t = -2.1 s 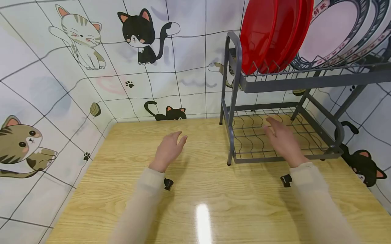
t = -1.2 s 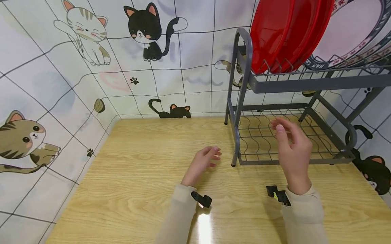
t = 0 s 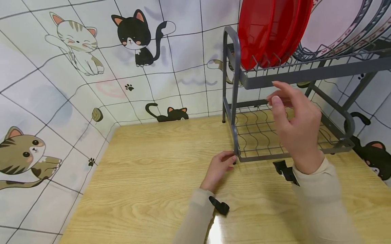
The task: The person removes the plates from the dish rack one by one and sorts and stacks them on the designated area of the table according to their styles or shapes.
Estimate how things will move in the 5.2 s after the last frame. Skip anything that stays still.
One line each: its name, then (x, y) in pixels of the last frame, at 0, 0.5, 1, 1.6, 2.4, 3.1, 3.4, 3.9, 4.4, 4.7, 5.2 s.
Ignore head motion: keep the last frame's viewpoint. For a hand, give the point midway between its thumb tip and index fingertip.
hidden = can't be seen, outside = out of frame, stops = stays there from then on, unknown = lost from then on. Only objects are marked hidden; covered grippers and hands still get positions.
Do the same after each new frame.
red plate: (255, 28) (255, 28) (255, 28) (255, 28) (256, 26) (268, 14) (275, 8) (290, 6) (300, 23) (292, 39) (274, 71)
right hand: (277, 91) (285, 65) (287, 35) (273, 14) (274, 18) (288, 10) (297, 3) (314, 4) (313, 48) (302, 75) (284, 109)

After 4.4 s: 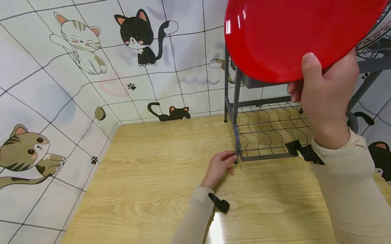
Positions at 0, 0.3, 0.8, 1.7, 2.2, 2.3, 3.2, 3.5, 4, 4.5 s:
red plate: (302, 22) (294, 39) (276, 70) (245, 99) (229, 109) (227, 110) (223, 114) (220, 117) (213, 122) (209, 125)
left hand: (240, 156) (238, 156) (239, 157) (239, 158) (237, 158) (237, 158) (198, 133) (186, 130) (189, 131) (186, 133)
right hand: (316, 47) (305, 75) (287, 109) (265, 126) (252, 133) (251, 133) (248, 133) (244, 135) (238, 138) (233, 139)

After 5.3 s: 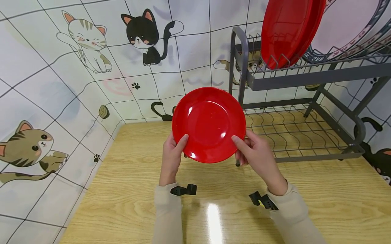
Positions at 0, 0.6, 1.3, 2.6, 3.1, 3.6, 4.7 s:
red plate: (209, 125) (204, 126) (205, 129) (205, 136) (204, 138) (205, 140) (205, 142)
left hand: (187, 131) (185, 133) (188, 136) (193, 143) (194, 145) (195, 147) (194, 148)
right hand: (235, 139) (247, 129) (264, 120) (329, 16) (325, 2) unknown

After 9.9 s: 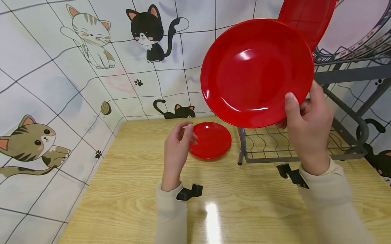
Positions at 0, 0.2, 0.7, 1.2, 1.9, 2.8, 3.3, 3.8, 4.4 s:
red plate: (257, 73) (252, 84) (241, 110) (231, 118) (228, 123) (224, 126) (220, 128) (215, 128) (211, 126)
left hand: (194, 125) (195, 124) (198, 124) (196, 124) (198, 131) (197, 132) (194, 132) (192, 132) (190, 132)
right hand: (296, 88) (289, 99) (274, 121) (267, 126) (263, 127) (258, 126) (265, 122) (284, 116) (307, 94)

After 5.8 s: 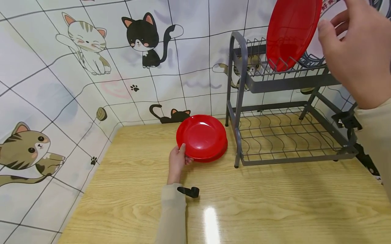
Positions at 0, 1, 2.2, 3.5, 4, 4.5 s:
left hand: (189, 145) (191, 148) (190, 154) (192, 157) (188, 139) (182, 131)
right hand: (337, 5) (325, 9) (321, 21) unknown

